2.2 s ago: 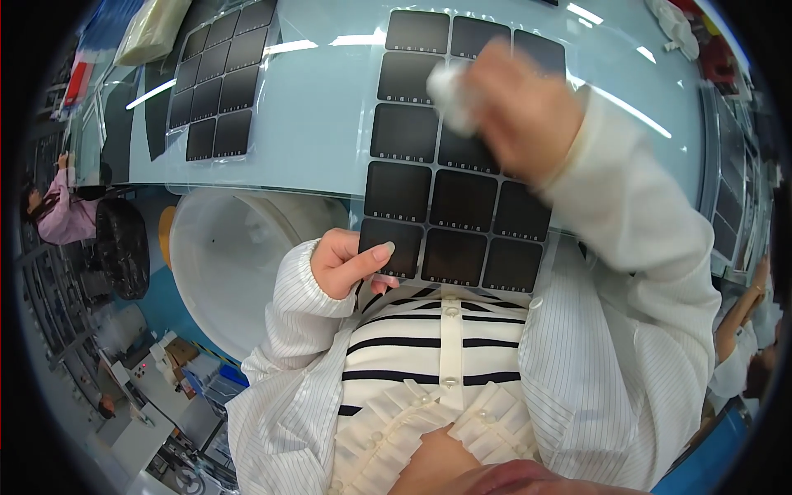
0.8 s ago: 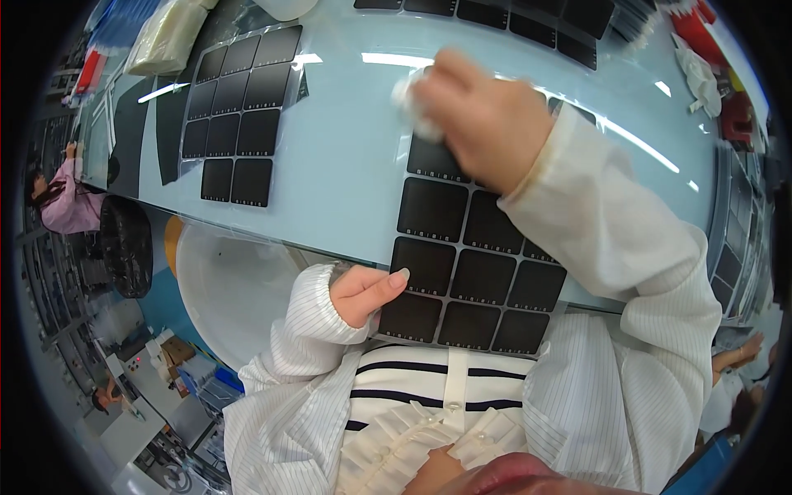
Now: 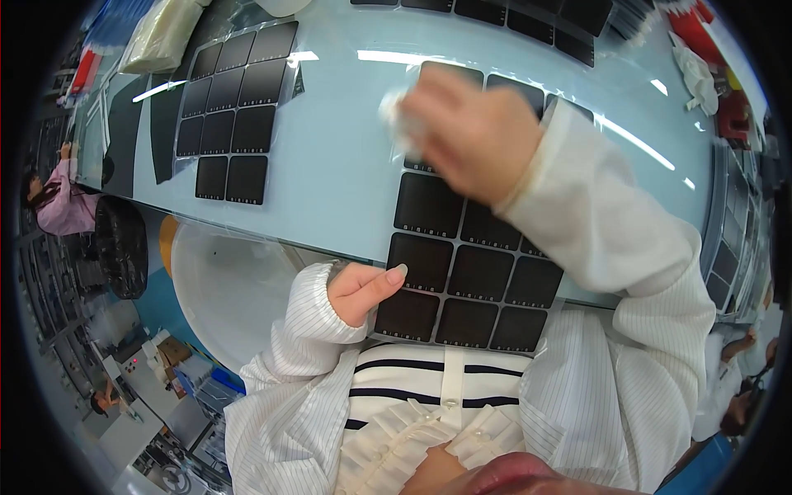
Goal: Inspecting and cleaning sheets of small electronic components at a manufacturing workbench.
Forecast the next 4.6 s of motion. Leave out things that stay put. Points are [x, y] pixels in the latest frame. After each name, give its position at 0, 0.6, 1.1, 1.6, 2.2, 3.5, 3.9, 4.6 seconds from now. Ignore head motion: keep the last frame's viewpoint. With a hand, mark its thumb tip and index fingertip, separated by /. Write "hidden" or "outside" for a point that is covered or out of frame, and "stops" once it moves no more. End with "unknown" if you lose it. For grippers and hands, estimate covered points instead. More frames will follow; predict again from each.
clear sheet of black panels: [491, 217] [490, 216] [485, 206] [485, 201] [486, 219] [539, 165] [503, 151] [503, 151]
crumpled white wiping cloth: [401, 121] [534, 183] [600, 157] [692, 146] [687, 185] stops
single black square panel: [428, 205] [424, 201] [419, 192] [419, 186] [425, 207] [573, 154] [521, 175] [337, 227]
left hand: [394, 272]/[381, 311] [394, 265]/[365, 301] [387, 256]/[405, 287] [375, 240]/[403, 268] [417, 285]/[412, 269] [423, 176]/[445, 165] [409, 159]/[386, 117] [319, 231]/[316, 233]
right hand: [438, 115]/[423, 94] [558, 183]/[557, 167] [596, 164]/[602, 152] [690, 144]/[703, 136] [684, 163]/[701, 138] [617, 153]/[604, 156] [581, 185]/[563, 183] [529, 200]/[513, 166]

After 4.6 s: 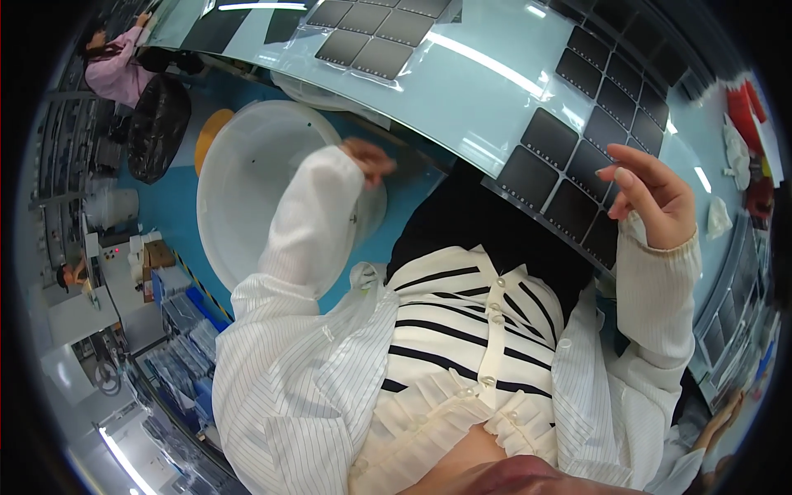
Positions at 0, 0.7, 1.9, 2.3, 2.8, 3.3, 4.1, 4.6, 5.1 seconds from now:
single black square panel: [343, 48] [343, 48] hidden outside [585, 98] [573, 103] [576, 106] [587, 112] [567, 106]
clear plastic film: hidden [345, 114] [299, 22] [337, 30] [315, 23] [315, 88] hidden hidden hidden
left hand: [392, 162]/[386, 165] [311, 74]/[325, 99] [365, 44]/[379, 44] [358, 50]/[368, 61] [308, 37]/[329, 29] [230, 71]/[247, 106] [443, 92]/[425, 130] [528, 143]/[518, 128] [486, 189]/[511, 176]
right hand: [620, 174]/[610, 149] [652, 147]/[642, 125] [388, 28]/[387, 19] outside [609, 123]/[608, 107] [579, 127]/[586, 112] [580, 131]/[586, 117] [704, 209]/[695, 194] [588, 265]/[561, 259]

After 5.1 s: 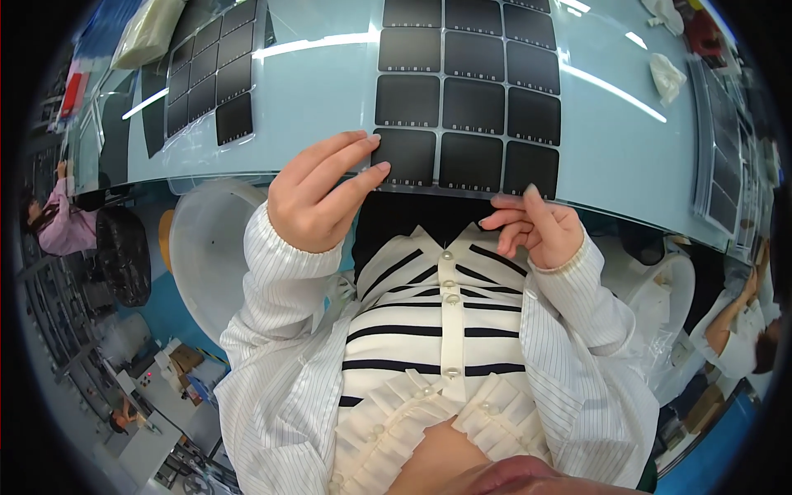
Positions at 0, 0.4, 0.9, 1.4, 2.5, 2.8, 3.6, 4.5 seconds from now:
clear sheet of black panels: [473, 57] [480, 94] [506, 105] [622, 113] [716, 150] [716, 149] [730, 144] [730, 144]
single black square panel: [410, 51] [415, 92] [449, 117] [609, 145] [711, 138] [709, 137] hidden hidden
clear sheet of black panels: hidden hidden hidden hidden outside outside outside [435, 79]
left hand: [368, 182]/[379, 159] [380, 229]/[387, 214] [421, 271]/[401, 214] [452, 158]/[454, 152] [484, 141]/[488, 137] [482, 141]/[489, 138] [487, 146]/[489, 139] [398, 87]/[404, 49]
right hand: [525, 196]/[497, 201] [542, 233]/[516, 245] [577, 241]/[566, 246] [684, 240]/[694, 224] [733, 230]/[730, 231] [732, 227]/[734, 235] outside [488, 199]/[509, 75]

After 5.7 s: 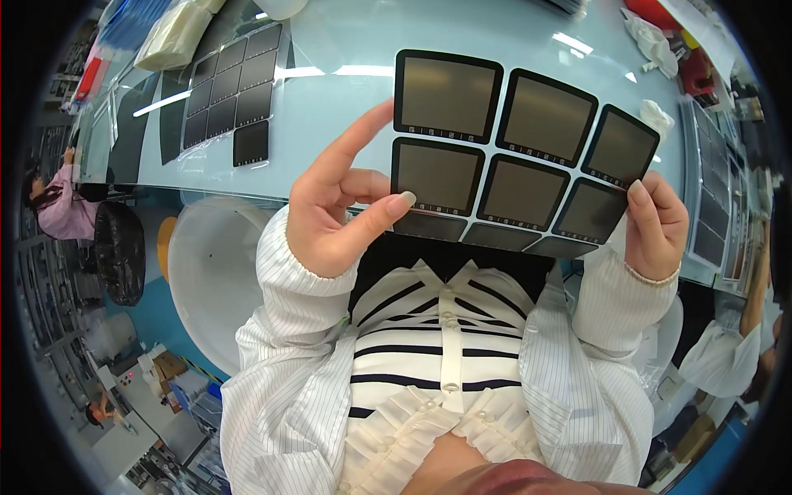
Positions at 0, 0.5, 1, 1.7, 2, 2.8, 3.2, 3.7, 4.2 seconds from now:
clear sheet of black panels: [512, 220] [517, 228] [501, 233] [499, 233] [515, 224] [570, 125] [595, 146] [595, 139] [601, 99]
left hand: [396, 205]/[381, 116] [398, 216]/[376, 114] [367, 209]/[334, 111] [343, 205]/[305, 110] [354, 209]/[339, 111] [387, 222]/[405, 201] [418, 247]/[437, 229] [432, 246]/[442, 234] [424, 225]/[433, 201]
right hand: [639, 185]/[626, 200] [640, 194]/[628, 199] [626, 198]/[626, 204] [617, 206]/[619, 204] [644, 175]/[640, 170] [683, 170]/[685, 136] [701, 187]/[701, 154] [708, 180]/[703, 150] [724, 149]/[714, 119]

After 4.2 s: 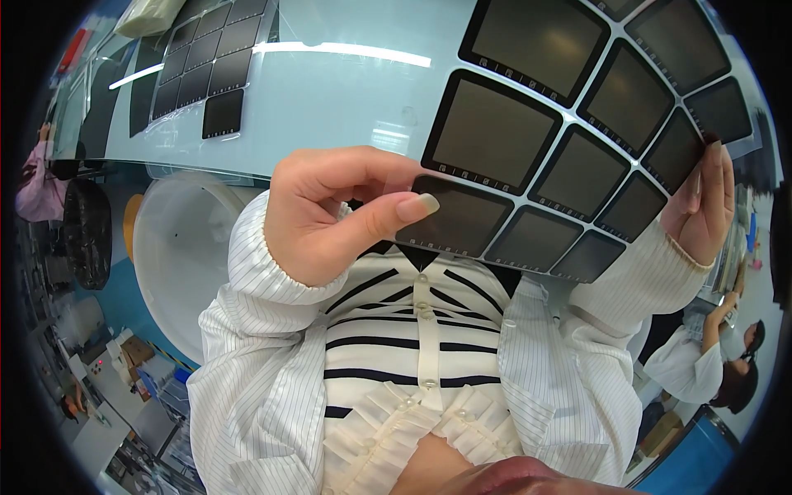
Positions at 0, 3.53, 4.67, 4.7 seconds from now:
clear sheet of black panels: [626, 98] [613, 81] [542, 105] [542, 105]
left hand: [412, 210]/[423, 184] [401, 171]/[381, 216] [386, 184]/[368, 242] [386, 184]/[368, 242]
right hand: [718, 165]/[712, 135] [728, 79]/[712, 66] [638, 67]/[630, 66] [637, 67]/[629, 65]

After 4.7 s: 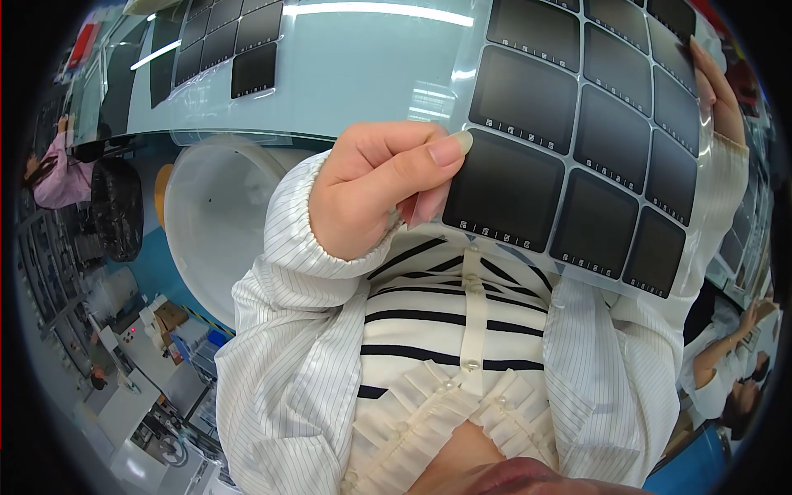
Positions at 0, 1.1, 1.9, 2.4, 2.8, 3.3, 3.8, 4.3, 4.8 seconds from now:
clear sheet of black panels: [616, 69] [605, 82] [587, 76] [591, 66] [627, 56] [652, 56] [603, 53] [573, 55] [547, 68]
left hand: [450, 140]/[426, 206] [427, 184]/[392, 236] [408, 147]/[383, 213] [418, 147]/[396, 208] [445, 150]/[424, 189] [459, 125]/[436, 164] [398, 122]/[400, 177] [382, 125]/[376, 194] [364, 157]/[355, 204]

